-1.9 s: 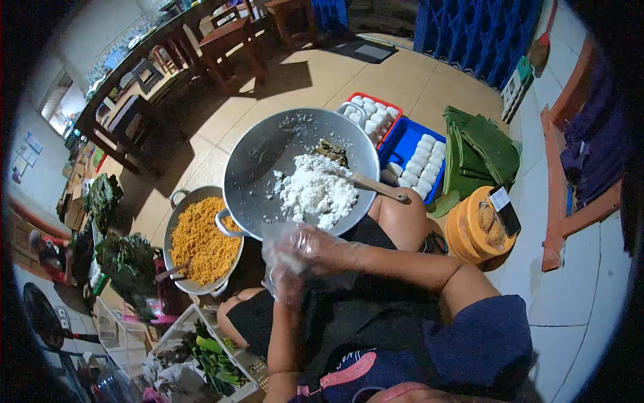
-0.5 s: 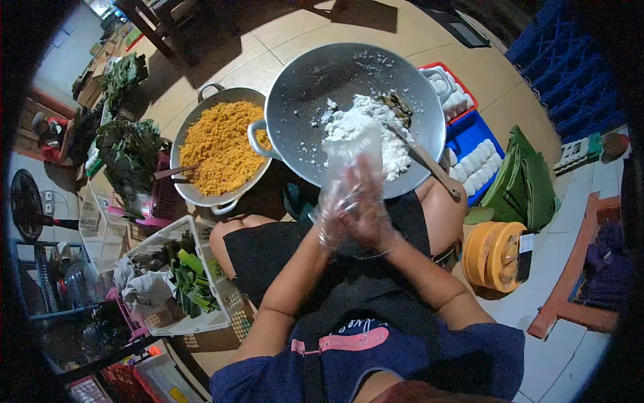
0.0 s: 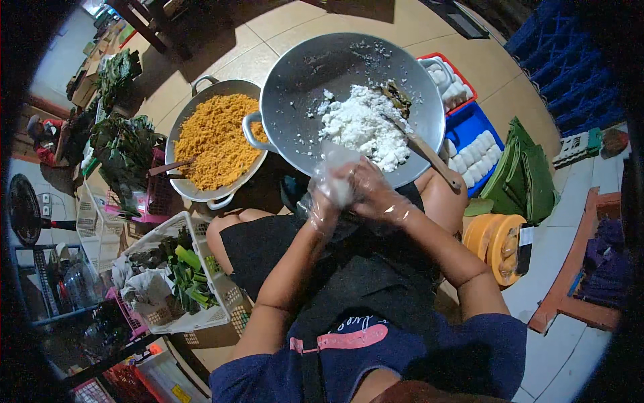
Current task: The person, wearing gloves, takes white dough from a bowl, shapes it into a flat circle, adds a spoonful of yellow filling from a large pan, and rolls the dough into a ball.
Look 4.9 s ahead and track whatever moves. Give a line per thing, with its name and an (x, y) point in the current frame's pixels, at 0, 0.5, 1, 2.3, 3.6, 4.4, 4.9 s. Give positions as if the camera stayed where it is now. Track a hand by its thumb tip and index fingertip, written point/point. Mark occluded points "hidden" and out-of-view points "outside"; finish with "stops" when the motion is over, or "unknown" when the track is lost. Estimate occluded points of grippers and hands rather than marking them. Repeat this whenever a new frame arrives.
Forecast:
white rice dough roll: (341, 189) (332, 185) (351, 178) (345, 185) (456, 145) stops
left hand: (341, 166)/(350, 164) (310, 157)/(338, 150) (314, 157)/(352, 151) (361, 167)/(366, 162) (246, 136)/(239, 133) (260, 135)/(253, 129) (266, 128)/(264, 123)
right hand: (346, 203)/(339, 171) (347, 198)/(347, 152) (353, 197)/(353, 162) (373, 198)/(379, 150) (414, 119)/(414, 113) (327, 153)/(340, 146) (323, 120)/(327, 111)

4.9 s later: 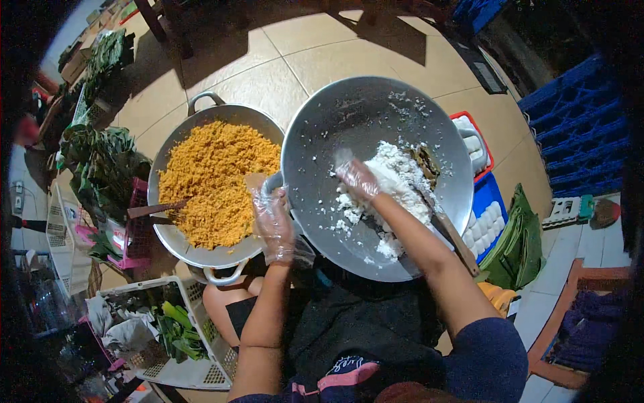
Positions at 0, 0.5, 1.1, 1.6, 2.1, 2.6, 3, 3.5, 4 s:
white rice dough roll: hidden (362, 237) (381, 225) (383, 227) (375, 236) (365, 238) (358, 243) (358, 243) (174, 258)
left hand: (279, 193)/(275, 183) (271, 197)/(255, 184) (362, 204)/(386, 190) (358, 207)/(381, 199) (369, 213)/(382, 211) (352, 220)/(375, 210) (346, 218)/(369, 211) (337, 222)/(368, 211) (149, 260)/(156, 228)
right hand: (336, 177)/(341, 165) (350, 231)/(348, 227) (389, 217)/(401, 193) (402, 227)/(406, 198) (368, 240)/(370, 219) (405, 201)/(389, 188) (367, 238)/(369, 230) (401, 225)/(397, 219) (287, 257)/(276, 241)

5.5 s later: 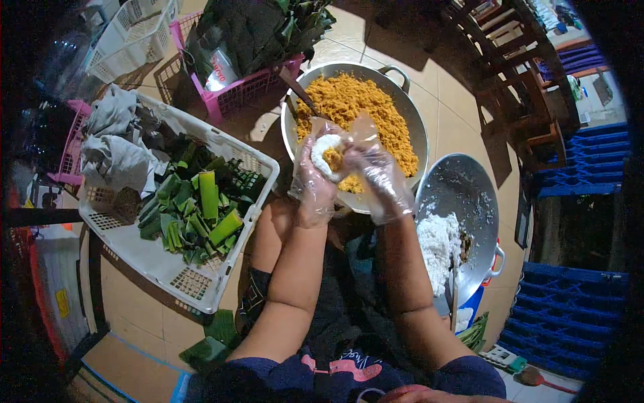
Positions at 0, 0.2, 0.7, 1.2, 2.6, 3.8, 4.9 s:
white rice dough roll: (328, 157) (332, 154) (318, 149) (308, 150) (331, 155) (335, 156) (348, 164)
portion of yellow filling: (333, 158) (331, 154) (318, 149) (307, 150) (332, 153) (339, 155) hidden
left hand: (309, 138)/(327, 126) (316, 139)/(332, 127) (292, 134)/(310, 121) (282, 135)/(302, 121) (310, 136)/(333, 124) (318, 135)/(339, 130) (325, 144)/(342, 139)
right hand: (350, 155)/(346, 146) (340, 162)/(339, 157) (343, 147)/(346, 142) (344, 155)/(343, 155) (360, 148)/(358, 140) (352, 157)/(354, 150) (355, 170)/(351, 159)

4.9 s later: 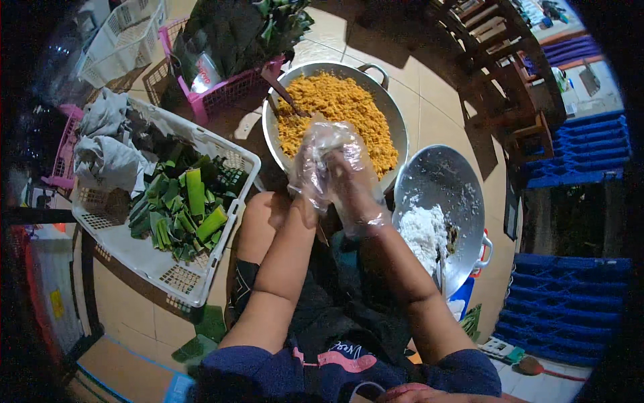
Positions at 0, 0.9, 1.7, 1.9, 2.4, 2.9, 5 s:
white rice dough roll: (327, 156) (433, 258) (420, 257) (431, 277) (430, 263) (419, 281) (418, 283)
left hand: (304, 138)/(322, 133) (436, 235)/(442, 244) (426, 235)/(431, 240) (432, 255)/(435, 260) (418, 256)/(420, 252) (427, 282)/(427, 271) (422, 266)/(421, 272)
right hand: (333, 160)/(330, 151) (432, 273)/(437, 269) (441, 271)/(455, 264) (435, 285)/(440, 275) (427, 285)/(444, 267) (408, 287)/(429, 279) (429, 297)/(435, 280)

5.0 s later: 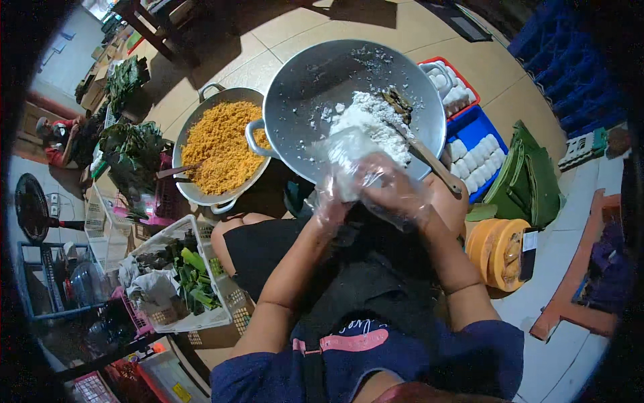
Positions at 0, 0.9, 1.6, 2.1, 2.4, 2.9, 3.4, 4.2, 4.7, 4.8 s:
white rice dough roll: (347, 181) (349, 175) (348, 167) (351, 176) (353, 182) (351, 172) (353, 179) (353, 180) (341, 182) (347, 184)
left hand: (336, 165)/(357, 166) (337, 148)/(369, 146) (323, 152)/(351, 147) (343, 154)/(361, 159) (342, 156)/(360, 163) (343, 146)/(370, 142) (345, 161)/(360, 155) (337, 159)/(358, 161) (325, 159)/(350, 159) (333, 161)/(355, 162)
right hand: (358, 185)/(355, 164) (343, 183)/(356, 156) (361, 179)/(357, 146) (355, 179)/(348, 164) (355, 168)/(356, 160) (335, 187)/(354, 147) (357, 197)/(351, 159) (360, 197)/(361, 153) (356, 193)/(355, 152) (352, 204)/(349, 160)

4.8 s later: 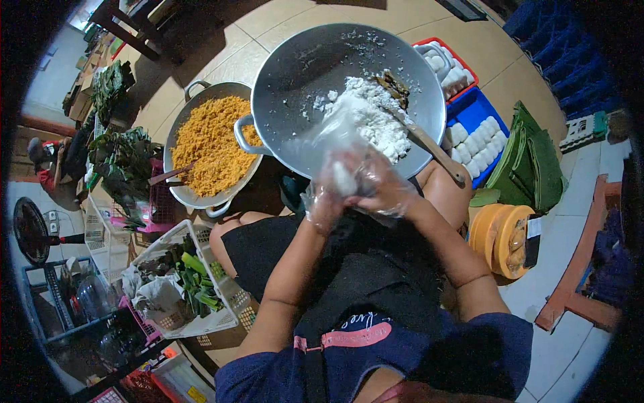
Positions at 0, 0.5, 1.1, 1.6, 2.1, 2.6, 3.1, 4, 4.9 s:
white rice dough roll: (344, 179) (341, 174) (361, 168) (355, 185) (349, 179) (347, 172) (362, 153) (459, 126) (457, 118)
left hand: (327, 156)/(351, 154) (324, 149)/(357, 143) (317, 151)/(362, 143) (341, 160)/(365, 162) (337, 151)/(360, 158) (337, 145)/(366, 144) (350, 136)/(365, 137) (350, 143)/(357, 140) (327, 162)/(321, 149)
right hand: (350, 201)/(344, 155) (370, 179)/(349, 144) (366, 189)/(364, 150) (365, 191)/(358, 167) (373, 151)/(374, 138) (358, 180)/(351, 147) (364, 173)/(376, 132) (455, 122)/(454, 116) (378, 113)/(377, 103)

